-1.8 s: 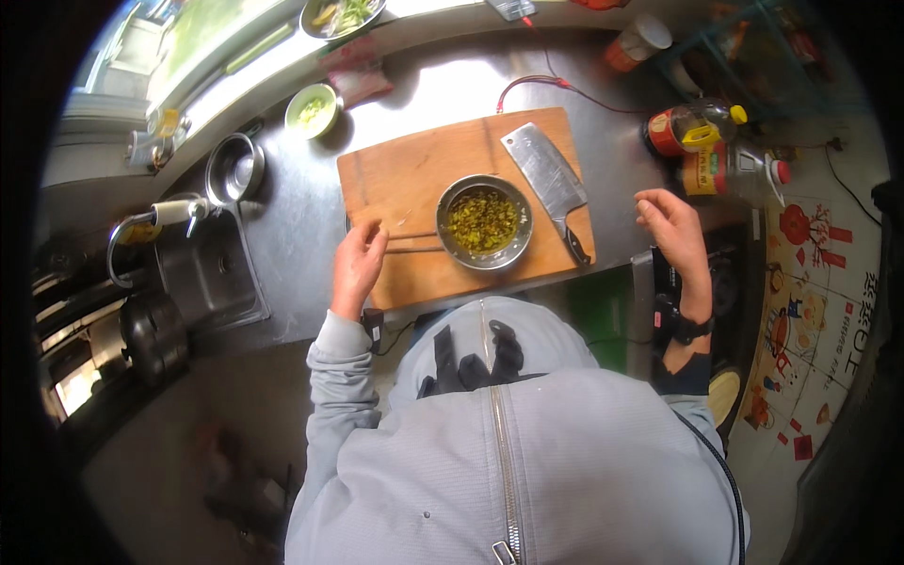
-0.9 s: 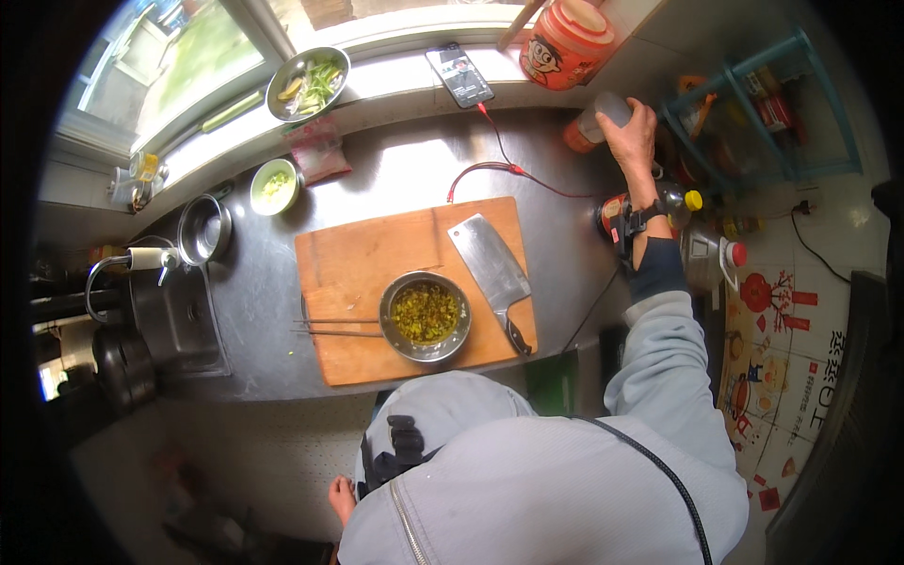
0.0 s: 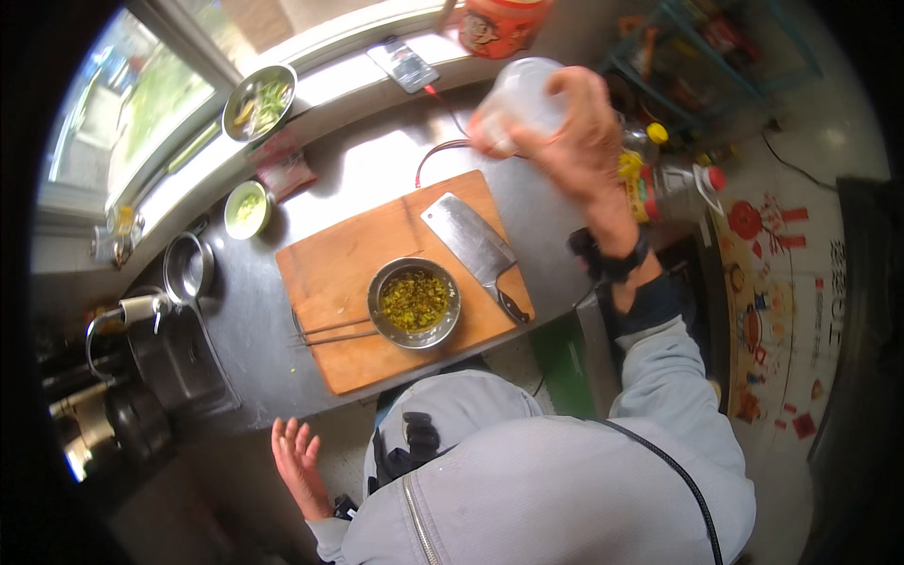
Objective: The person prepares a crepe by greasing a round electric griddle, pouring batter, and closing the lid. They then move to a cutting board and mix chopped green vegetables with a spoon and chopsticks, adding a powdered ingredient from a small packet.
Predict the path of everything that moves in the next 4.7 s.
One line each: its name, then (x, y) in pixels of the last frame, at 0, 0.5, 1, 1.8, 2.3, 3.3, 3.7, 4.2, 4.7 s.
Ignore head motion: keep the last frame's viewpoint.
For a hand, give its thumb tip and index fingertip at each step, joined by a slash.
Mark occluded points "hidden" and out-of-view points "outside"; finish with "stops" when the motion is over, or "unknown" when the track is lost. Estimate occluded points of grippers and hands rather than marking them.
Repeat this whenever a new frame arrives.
clear seasoning jar with orange label: (508, 116) (252, 438) (268, 435) (272, 399) (272, 400) (333, 342) (325, 349) (338, 347) (345, 371)
round translucent plastic lid: (533, 93) (252, 437) (241, 452) (301, 254) stops
metal spoon: hidden hidden hidden (242, 415) (251, 426) (434, 342) (447, 312) (452, 309) (349, 405)
left hand: (280, 445)/(279, 425) (226, 404)/(272, 372) (260, 410)/(274, 396) (232, 387)/(244, 378) (231, 381)/(245, 370) (291, 338)/(313, 331) (282, 347)/(303, 338) (291, 343)/(311, 331) (294, 349)/(311, 339)
right hand: (507, 128)/(549, 93) (267, 459)/(247, 429) (247, 462)/(237, 432) (257, 416)/(258, 400) (258, 430)/(267, 426) (487, 367)/(487, 369) (490, 338)/(496, 337) (501, 337)/(497, 344) (365, 410)/(381, 408)

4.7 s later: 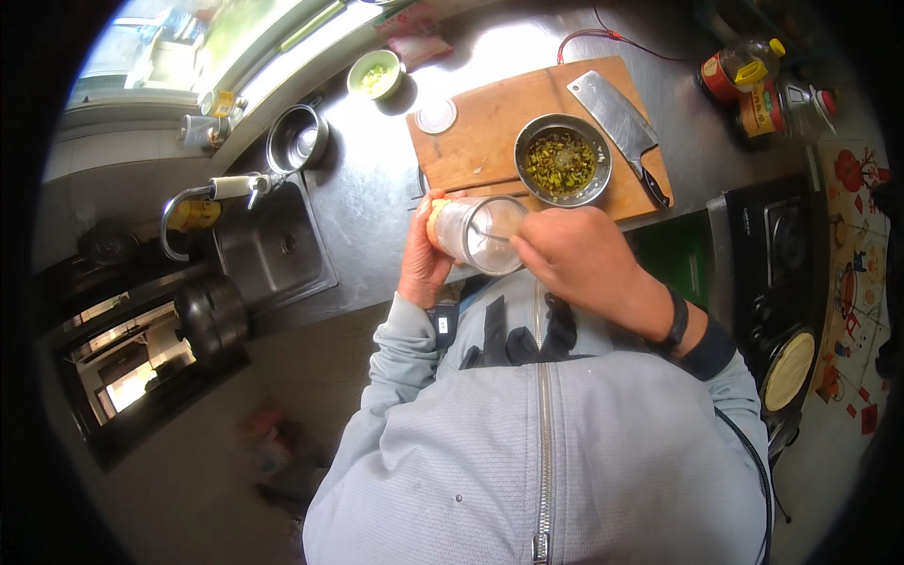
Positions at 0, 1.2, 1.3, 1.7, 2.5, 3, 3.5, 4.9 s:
clear seasoning jar with orange label: (476, 232) (454, 204) (457, 204) (462, 209) (410, 248) (398, 257) (413, 238) (485, 20)
metal spoon: (501, 236) (605, 173) (609, 170) (609, 167) (427, 238) (366, 259) (435, 226) hidden
left hand: (423, 200)/(444, 193) (406, 205)/(426, 198) (405, 206)/(427, 198) (409, 207)/(430, 200) (371, 233)/(386, 228) (355, 240)/(371, 235) (371, 218)/(392, 214) (356, 301)/(372, 287)
right hand: (521, 243)/(538, 243) (653, 194)/(651, 199) (649, 191)/(650, 195) (651, 190)/(655, 190) (489, 195)/(494, 189) (370, 237)/(380, 227) (373, 298)/(357, 200) (490, 18)/outside

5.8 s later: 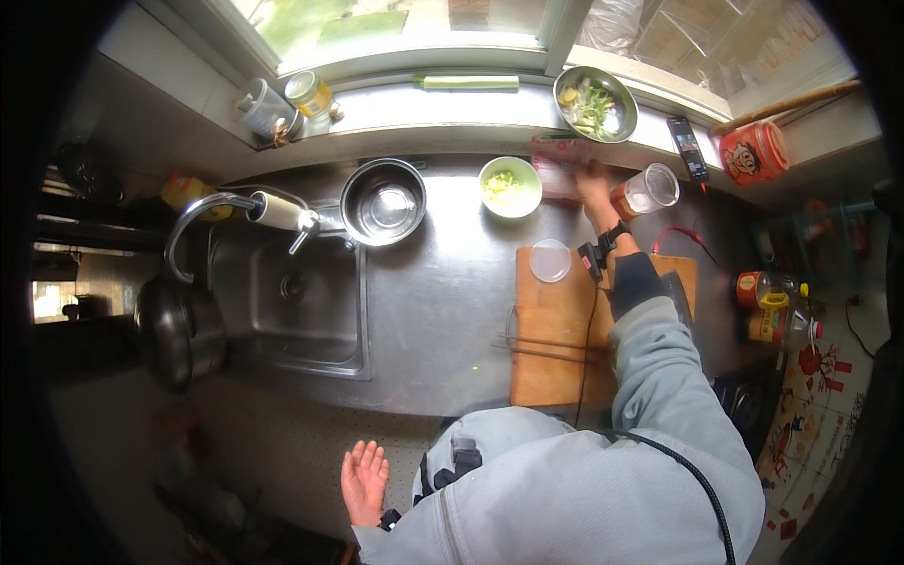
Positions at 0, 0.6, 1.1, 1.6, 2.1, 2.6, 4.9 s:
pink seasoning packet with green strip: (562, 169) (612, 212) (626, 375) (719, 380) (710, 373) (698, 374) (695, 377)
left hand: (345, 453)/(360, 445) (406, 371)/(414, 350) (578, 337)/(605, 328) (683, 371)/(682, 334) (519, 392)/(519, 370) (514, 400)/(514, 378) unknown
right hand: (572, 162)/(581, 166) (622, 214)/(626, 221) (635, 358)/(634, 350) (696, 393)/(685, 359) (693, 385)/(702, 368) (685, 385)/(694, 370) (676, 389)/(686, 372)

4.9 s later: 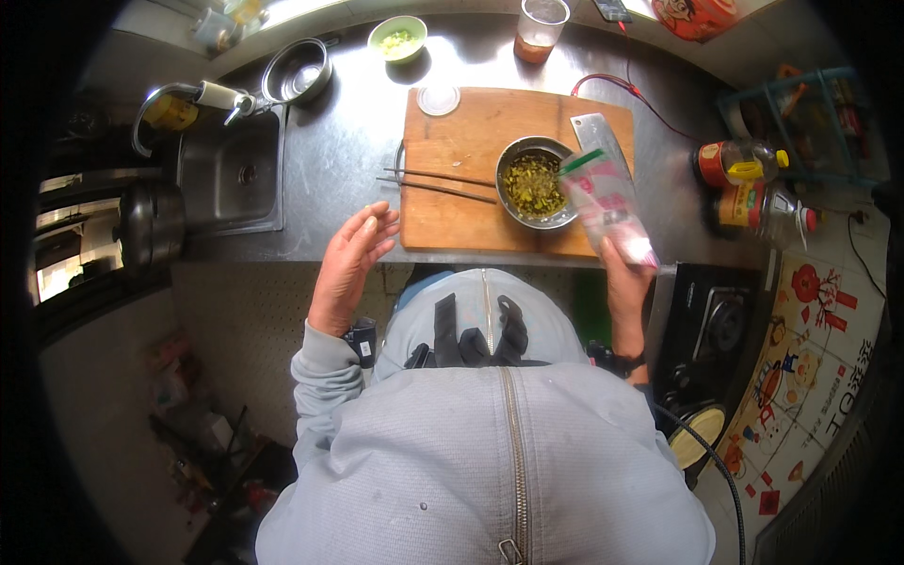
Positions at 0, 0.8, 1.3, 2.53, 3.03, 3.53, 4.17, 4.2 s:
pink seasoning packet with green strip: (607, 208) (608, 207) (604, 209) (528, 189) (365, 135) (470, 140) (734, 319) (753, 318)
right hand: (602, 241)/(616, 224) (603, 239)/(616, 222) (602, 239)/(614, 223) (551, 230)/(525, 198) (483, 188)/(481, 182) (511, 227)/(540, 202) (733, 337)/(726, 327) (754, 340)/(748, 329)

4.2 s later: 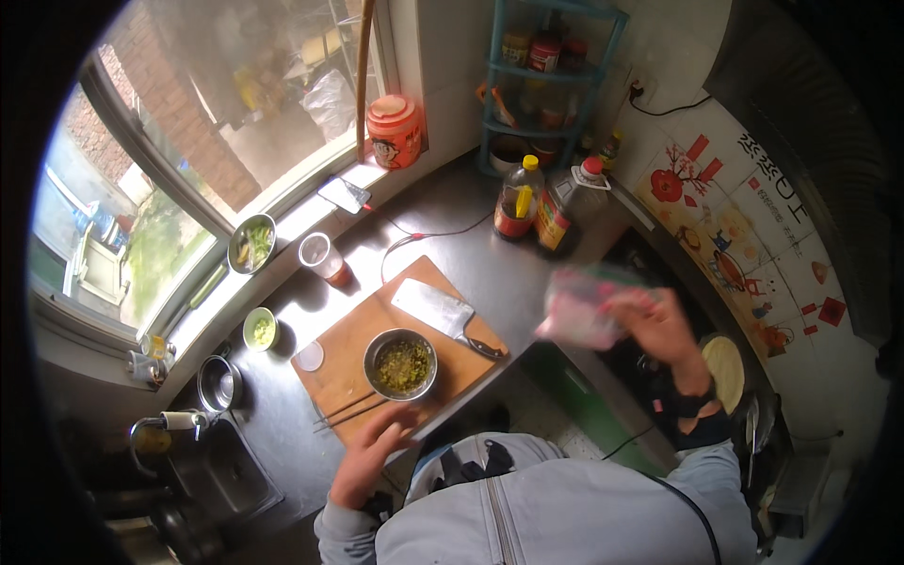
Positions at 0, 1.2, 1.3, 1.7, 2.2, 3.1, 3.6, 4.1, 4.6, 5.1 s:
pink seasoning packet with green strip: (588, 307) (691, 157) (676, 136) (635, 123) (668, 162) (581, 111) (538, 118) hidden hidden hidden
left hand: (398, 424)/(409, 405) (426, 410)/(431, 413) (429, 408)/(434, 412) (437, 411)/(441, 414) (441, 437)/(447, 438) (447, 432)/(452, 433) (456, 432)/(461, 434) (453, 442)/(457, 444) (447, 457)/(452, 459) (449, 485)/(454, 485)
right hand: (604, 317)/(595, 315) (703, 145)/(702, 155) (683, 126)/(687, 140) (646, 115)/(655, 128) (685, 155)/(684, 164) (592, 104)/(596, 114) (543, 108)/(550, 113) (562, 125)/(559, 125) (595, 196)/(591, 179) (595, 179)/(598, 182)

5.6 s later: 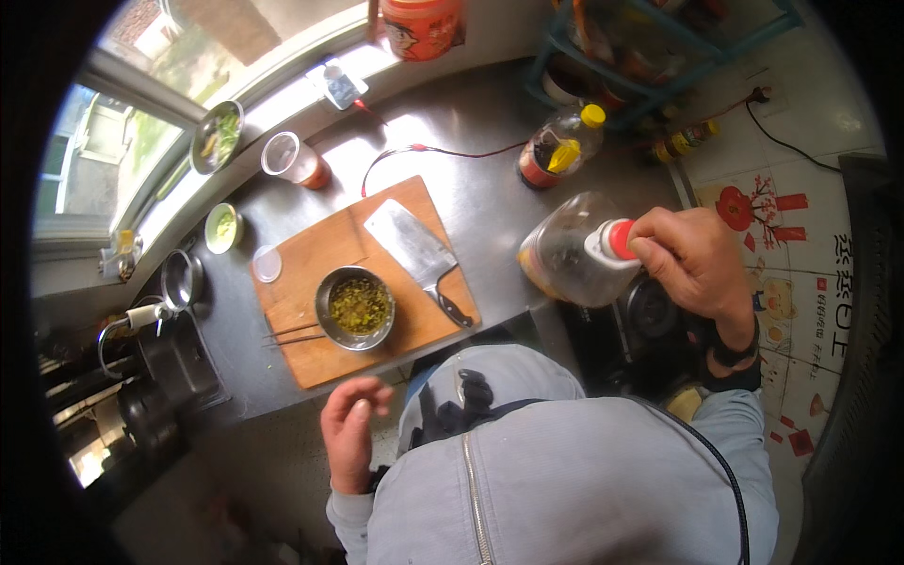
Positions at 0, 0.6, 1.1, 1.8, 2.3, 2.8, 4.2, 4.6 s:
large plastic jug with red cap: (581, 250) (475, 357) (393, 443) (389, 493) (462, 517) (497, 539) (517, 556) (514, 551)
dark sauce bottle with yellow cap: (558, 148) (558, 148) (557, 143) (450, 152) (319, 489) (370, 563) outside (499, 558)
left hand: (369, 407)/(375, 384) (540, 460)/(534, 440) outside/(385, 564) (396, 506)/(403, 502) (458, 528)/(466, 521) (505, 557)/(512, 546) (521, 564)/(522, 559) (513, 556)/(514, 552)
right hand: (634, 244)/(641, 240) (554, 379)/(575, 347) (545, 150)/(547, 150) (469, 141)/(475, 138) (316, 490)/(322, 480) (368, 561)/(362, 554) outside (501, 559)/(496, 554)

